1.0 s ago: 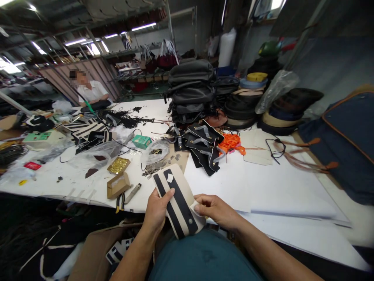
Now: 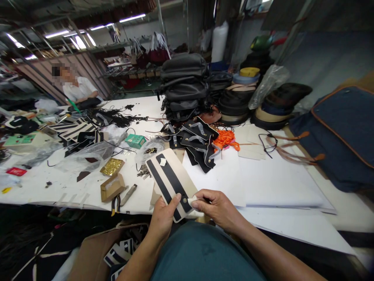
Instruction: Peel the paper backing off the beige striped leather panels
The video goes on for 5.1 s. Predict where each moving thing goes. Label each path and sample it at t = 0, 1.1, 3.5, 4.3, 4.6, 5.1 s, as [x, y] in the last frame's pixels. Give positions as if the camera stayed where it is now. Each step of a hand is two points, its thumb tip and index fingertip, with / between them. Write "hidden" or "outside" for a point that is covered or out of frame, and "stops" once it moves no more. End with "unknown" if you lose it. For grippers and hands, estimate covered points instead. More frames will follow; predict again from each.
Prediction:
long white tape strip with tan backing: [193, 201] [193, 196] [175, 182] [206, 217] [194, 245] [152, 256]
left hand: [179, 193]/[179, 187] [188, 193]/[182, 184] [141, 210]/[144, 207] [201, 191]/[202, 190] [178, 209]/[187, 202] [141, 240]/[153, 244]
right hand: [194, 201]/[197, 208] [191, 199]/[195, 200] [168, 166]/[175, 173] [200, 187]/[198, 189] [178, 206]/[184, 204] [143, 251]/[156, 249]

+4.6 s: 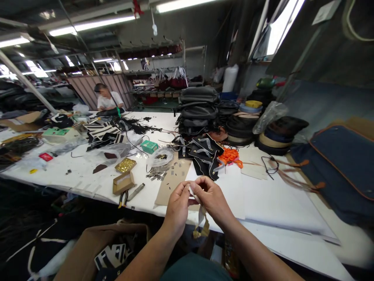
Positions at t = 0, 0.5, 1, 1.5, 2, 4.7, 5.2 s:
long white tape strip with tan backing: [200, 212] [170, 215] [164, 226] [162, 212] [171, 209] [286, 265] [216, 235]
left hand: [192, 184]/[197, 185] [163, 203]/[169, 211] [162, 210]/[166, 213] [161, 208]/[165, 210] [170, 210]/[172, 210] [172, 228]/[173, 226] [139, 152]/[157, 154]
right hand: [192, 183]/[195, 187] [167, 204]/[172, 212] [163, 221]/[170, 224] [159, 213]/[162, 203] [162, 211]/[167, 212] unknown

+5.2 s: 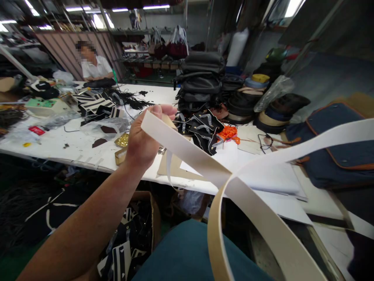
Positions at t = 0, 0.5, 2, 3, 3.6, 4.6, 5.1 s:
beige panel with black stripes: [207, 143] [207, 143] [207, 143] [207, 143] [207, 143] [199, 140] [196, 155]
long white tape strip with tan backing: [231, 176] [301, 144] [205, 118] [217, 146] [214, 147] [208, 136] [208, 132]
left hand: [158, 102]/[174, 110] [209, 206]/[218, 186] [196, 123]/[203, 127] [221, 137]/[217, 145] [198, 145]/[202, 143] [197, 130]/[197, 132] [195, 146]/[197, 141]

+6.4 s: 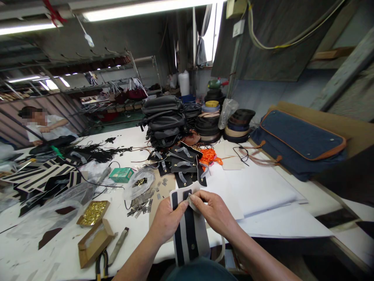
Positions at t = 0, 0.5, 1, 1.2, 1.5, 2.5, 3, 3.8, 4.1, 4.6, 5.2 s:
beige panel with black stripes: [189, 226] [190, 225] [196, 229] [198, 225] [203, 222] [196, 201] [161, 214] hidden hidden hidden hidden
beige panel with black stripes: hidden hidden [191, 174] [191, 174] [191, 174] [191, 174] [191, 174] [191, 174] [191, 174] [173, 150] [184, 169]
long white tape strip with tan backing: [191, 200] [192, 202] [207, 228] [212, 232] [212, 236] [204, 227] [191, 254] [190, 218] [198, 201] [195, 195] [191, 187]
left hand: [188, 200]/[191, 198] [190, 201]/[191, 201] [188, 202]/[183, 194] [193, 215]/[188, 205] [200, 228]/[200, 221] [204, 224]/[199, 213] [165, 233]/[161, 227] outside [174, 192]/[176, 187] [182, 177]/[184, 178] [181, 188]/[185, 185]
right hand: [192, 196]/[196, 209] [193, 203]/[197, 211] [201, 221]/[202, 228] [206, 224]/[209, 230] [206, 229]/[212, 237] [206, 231]/[216, 240] [189, 260]/[194, 267] [185, 204]/[193, 218] [196, 195]/[201, 211] unknown

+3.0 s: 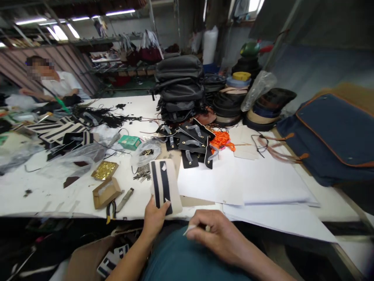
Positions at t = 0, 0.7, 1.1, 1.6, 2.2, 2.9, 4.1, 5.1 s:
beige panel with black stripes: [190, 156] [190, 156] [190, 156] [192, 157] [193, 183] [192, 189] [184, 193] [178, 179]
long white tape strip with tan backing: [191, 229] [194, 196] [205, 182] [203, 176] [200, 168] [205, 173] [195, 182] [192, 193]
left hand: [167, 202]/[164, 197] [128, 228]/[129, 228] [179, 168]/[182, 164] [190, 155]/[192, 157] [189, 166]/[193, 164] [191, 168]/[194, 171] [187, 161]/[185, 163] [173, 172]/[173, 168]
right hand: [188, 235]/[191, 241] [192, 182]/[197, 197] [204, 176]/[206, 192] unknown

